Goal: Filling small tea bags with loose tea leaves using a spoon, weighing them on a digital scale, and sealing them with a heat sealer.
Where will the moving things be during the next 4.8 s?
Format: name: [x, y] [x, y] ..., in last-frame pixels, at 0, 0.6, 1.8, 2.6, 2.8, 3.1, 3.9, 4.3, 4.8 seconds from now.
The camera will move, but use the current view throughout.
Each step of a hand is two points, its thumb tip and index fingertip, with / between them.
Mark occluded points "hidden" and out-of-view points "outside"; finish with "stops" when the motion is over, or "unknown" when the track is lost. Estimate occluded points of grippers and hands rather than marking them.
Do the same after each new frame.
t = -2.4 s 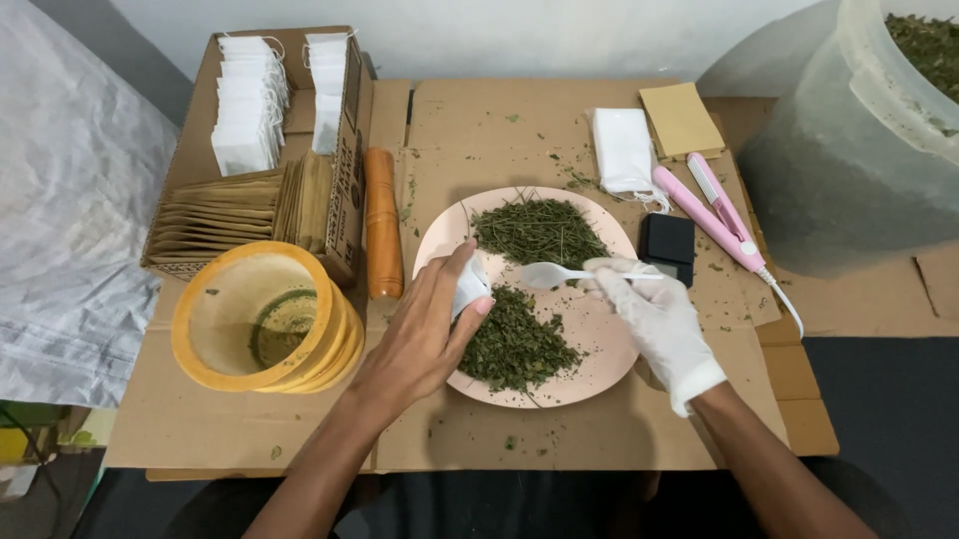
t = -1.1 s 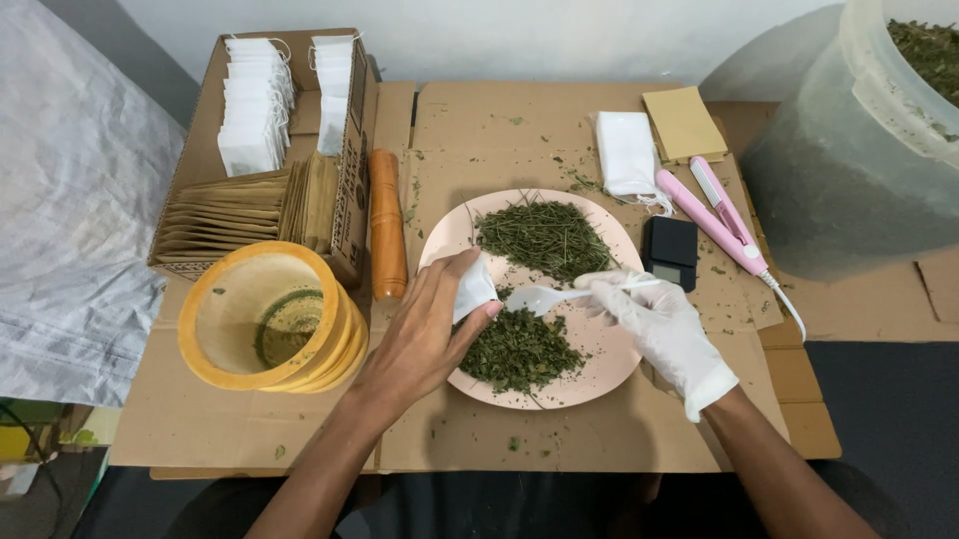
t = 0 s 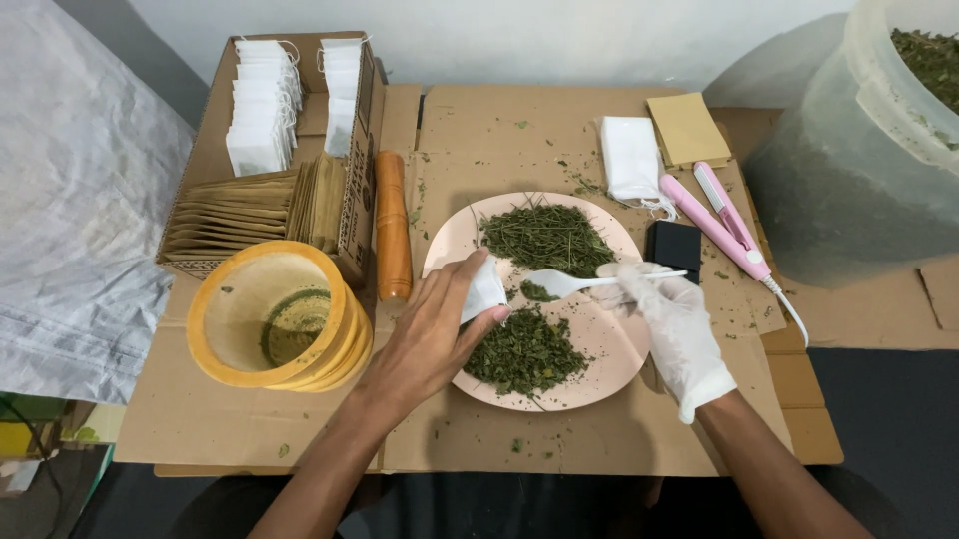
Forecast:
white plastic spoon: [596, 281] [570, 308] [567, 287] [598, 278] [596, 288] [574, 321] [595, 278] [565, 303] [580, 289]
white tea bag filled with leaves: [484, 290] [520, 308] [487, 280] [499, 297] [509, 305] [525, 312] [483, 278] stops
left hand: [501, 313]/[481, 252] [525, 335]/[519, 271] [496, 302]/[476, 244] [506, 323]/[496, 264] [515, 330]/[511, 270] [522, 341]/[523, 279] [488, 300]/[475, 243] stops
right hand: [614, 265]/[607, 270] [580, 292]/[565, 301] [581, 270]/[570, 283] [620, 262]/[612, 262] [613, 268]/[599, 278] [583, 313]/[564, 317] [607, 263]/[596, 271] [572, 286]/[564, 300] [601, 268]/[591, 283]

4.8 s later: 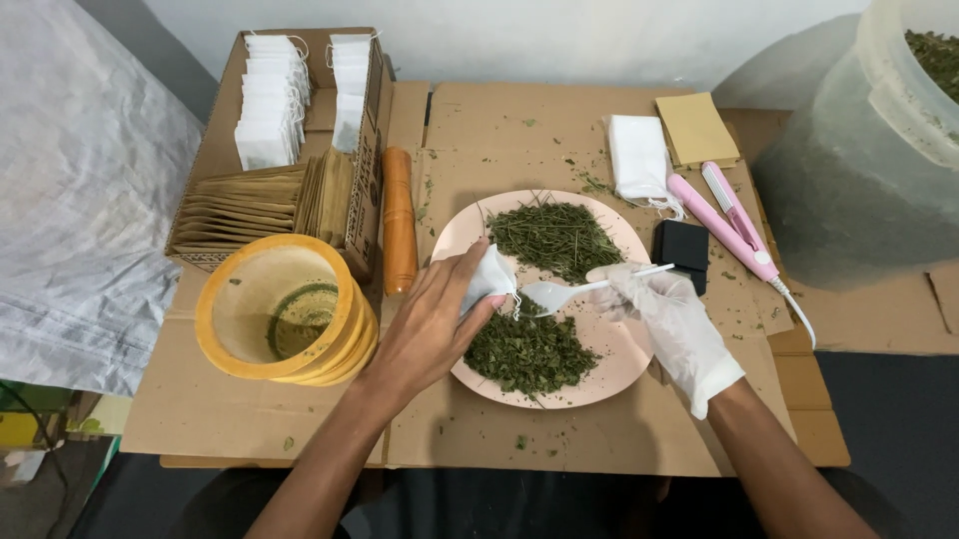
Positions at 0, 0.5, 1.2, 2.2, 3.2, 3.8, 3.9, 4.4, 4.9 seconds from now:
white plastic spoon: [586, 287] [615, 270] hidden [599, 320] hidden hidden hidden hidden hidden
white tea bag filled with leaves: [491, 280] [499, 286] [528, 304] [493, 284] [549, 309] [555, 310] [554, 306] [562, 312] [562, 309]
left hand: [496, 299]/[481, 241] [506, 311]/[494, 257] [528, 329]/[522, 267] [499, 307]/[488, 253] [524, 320]/[531, 303] [521, 321]/[527, 312] [522, 324]/[531, 314] [528, 324]/[529, 304] [525, 324]/[530, 306]
right hand: [608, 266]/[597, 281] [646, 254]/[638, 252] [582, 333]/[575, 312] [641, 322]/[654, 328] [566, 291]/[572, 269] [540, 325]/[540, 293] [553, 327]/[544, 293] [549, 346]/[555, 309] [546, 346]/[548, 321]

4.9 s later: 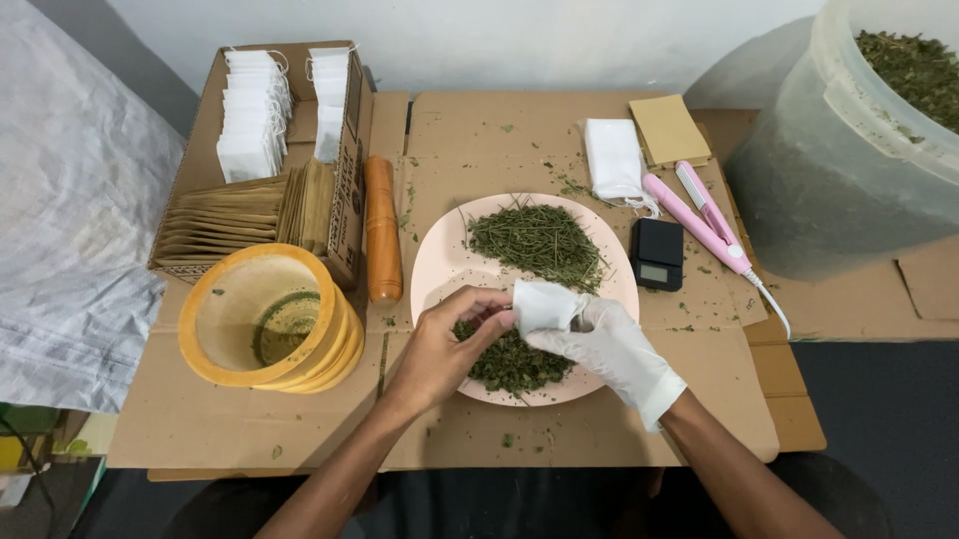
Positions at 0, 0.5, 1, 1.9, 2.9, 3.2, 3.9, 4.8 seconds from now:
white tea bag filled with leaves: [544, 308] [536, 311] [540, 313] [502, 300] [531, 322] [541, 320] [541, 318] [534, 314]
left hand: [508, 324]/[512, 306] [510, 333]/[517, 328] [517, 337]/[522, 323] [492, 314]/[490, 314] [513, 336]/[523, 328] [514, 334]/[519, 318] [512, 335]/[519, 329] [508, 331]/[514, 328]
right hand: [530, 345]/[532, 321] [522, 323]/[525, 296] [526, 355]/[530, 326] [686, 279]/[680, 262] [526, 360]/[524, 331] [520, 354]/[520, 323] [520, 343]/[527, 317] [530, 345]/[539, 325]

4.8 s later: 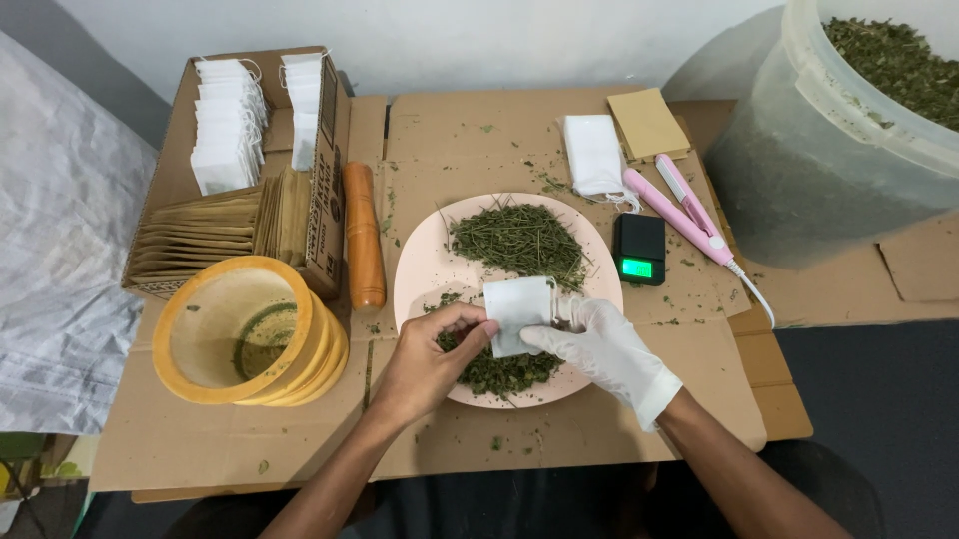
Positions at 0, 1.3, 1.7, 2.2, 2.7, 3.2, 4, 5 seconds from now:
white tea bag filled with leaves: [518, 314] [645, 218] [646, 223] [649, 222] [653, 220] [652, 219] [521, 310] [525, 315]
left hand: [491, 333]/[497, 330] [466, 314]/[473, 289] [464, 316]/[471, 290] [465, 316]/[472, 290] [464, 316]/[472, 291] [467, 315]/[476, 289] [504, 344]/[499, 311] [499, 334]/[500, 336]
right hand: [515, 346]/[524, 325] [673, 209]/[692, 207] [690, 241]/[691, 227] [691, 237]/[678, 214] [681, 247]/[653, 203] [680, 236]/[680, 216] [549, 324]/[562, 281] [521, 340]/[520, 320]

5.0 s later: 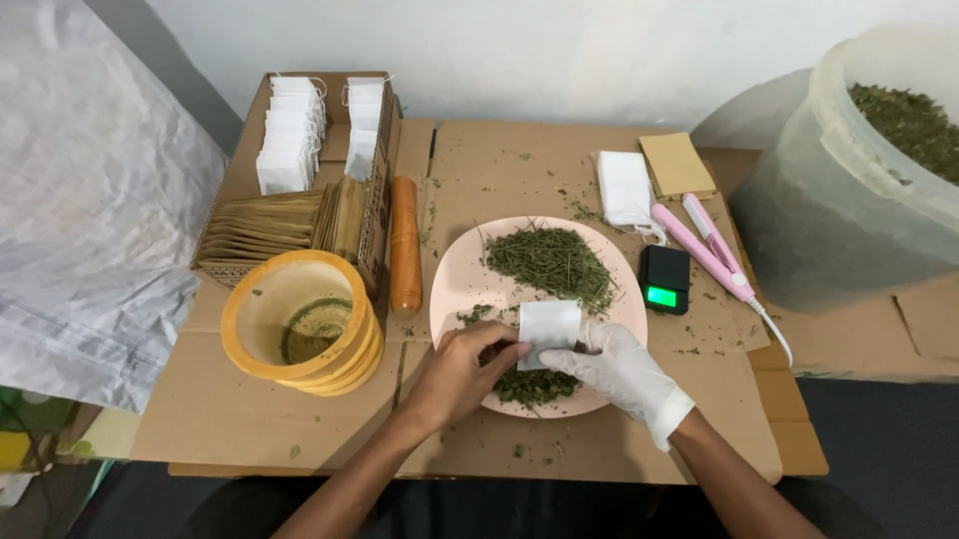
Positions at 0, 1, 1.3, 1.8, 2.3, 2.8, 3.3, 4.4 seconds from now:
white tea bag filled with leaves: [548, 332] [394, 137] [279, 106] [291, 172] [290, 173] [290, 172] [275, 164] [275, 164]
left hand: [524, 348]/[524, 351] [277, 146]/[281, 138] [266, 145]/[259, 107] [278, 197]/[280, 92] [286, 202]/[300, 107] [281, 202]/[304, 115] [279, 181]/[274, 114] [284, 175]/[278, 106]
right hand: [543, 357]/[542, 337] [425, 135]/[449, 142] [307, 111]/[320, 101] [300, 185]/[307, 183] [309, 192]/[312, 189] [305, 183]/[317, 180] [325, 158]/[328, 159] [330, 181]/[346, 174]

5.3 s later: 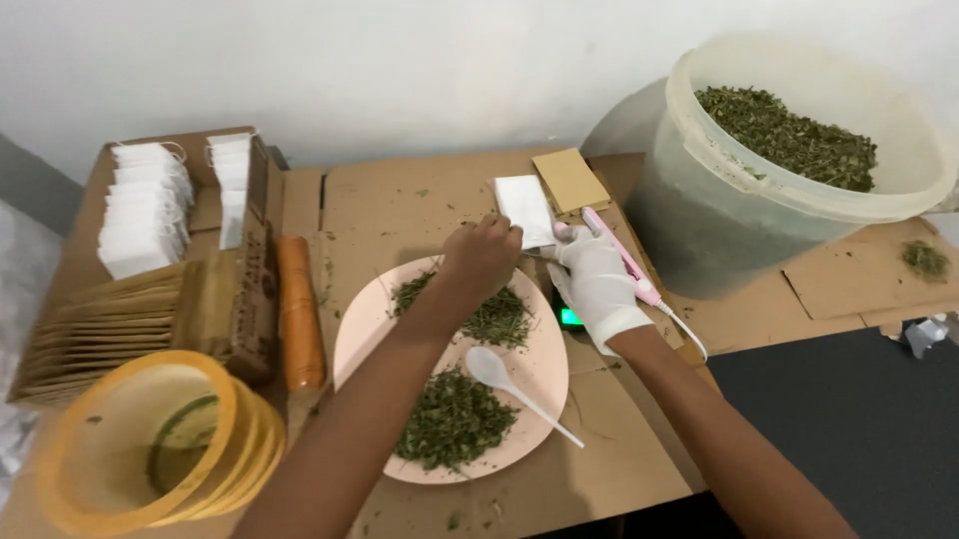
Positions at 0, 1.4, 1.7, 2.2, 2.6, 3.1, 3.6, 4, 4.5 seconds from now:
empty white drawstring tea bag: [524, 210] [561, 247] [493, 361] [427, 429] [425, 421] [423, 423] [438, 410] [441, 408] [433, 423]
left hand: [504, 242]/[499, 245] [523, 253]/[520, 213] [505, 370]/[491, 332] [432, 417]/[432, 403] [417, 407]/[431, 399] [422, 404]/[437, 384] [437, 412]/[447, 382] [437, 414]/[452, 390] [463, 455]/[452, 372]
right hand: [547, 271]/[541, 254] [572, 258]/[566, 249] [510, 348]/[508, 329] [460, 395]/[457, 390] [464, 404]/[454, 380] [465, 451]/[446, 422] [470, 438]/[441, 410] [467, 439]/[446, 397] [457, 452]/[429, 423]

